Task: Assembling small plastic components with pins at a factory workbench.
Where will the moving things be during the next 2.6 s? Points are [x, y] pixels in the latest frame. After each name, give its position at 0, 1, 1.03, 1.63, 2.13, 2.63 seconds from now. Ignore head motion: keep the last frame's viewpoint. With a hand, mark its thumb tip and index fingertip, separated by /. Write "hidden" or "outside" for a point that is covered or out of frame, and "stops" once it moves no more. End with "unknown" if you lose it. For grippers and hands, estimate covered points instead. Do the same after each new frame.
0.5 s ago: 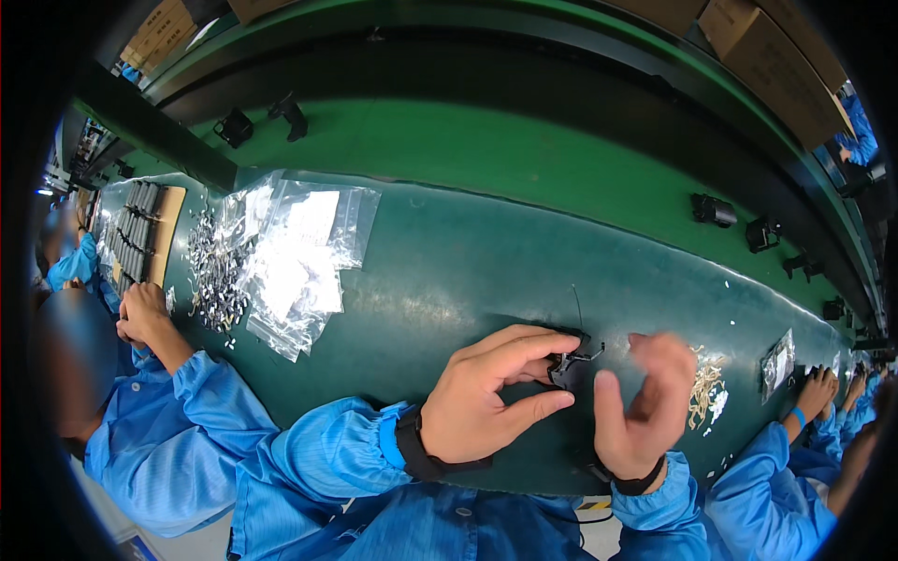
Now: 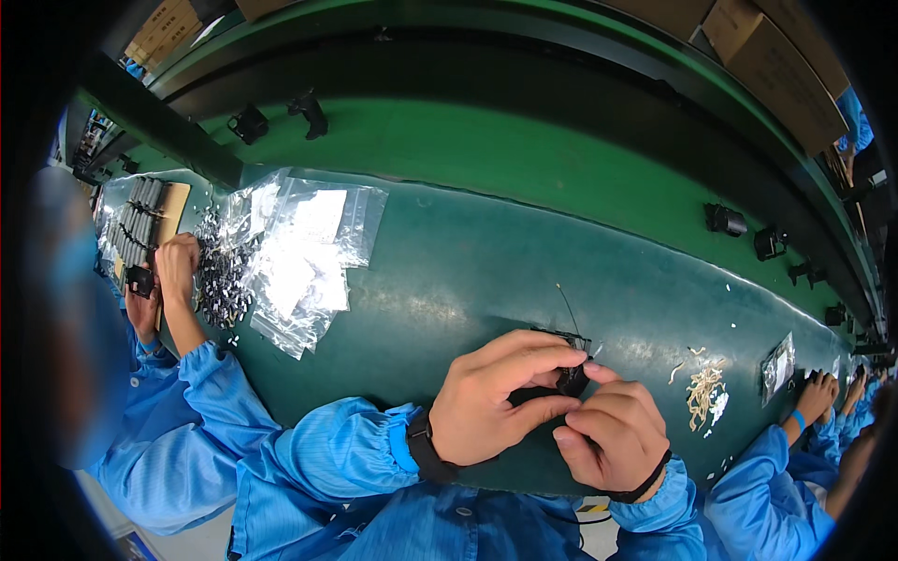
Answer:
black cylindrical plastic component with wires: [568, 376] [576, 354] [576, 350] [582, 189] [606, 155] [606, 155]
left hand: [565, 401]/[581, 351] [553, 390]/[578, 319] [559, 385]/[577, 312] [496, 263]/[499, 232] [508, 270]/[514, 244] [530, 320]/[540, 300]
right hand: [553, 423]/[570, 412] [547, 434]/[577, 407] [563, 419]/[603, 382] [583, 222]/[599, 183] [573, 273]/[577, 233] [528, 341]/[532, 322]

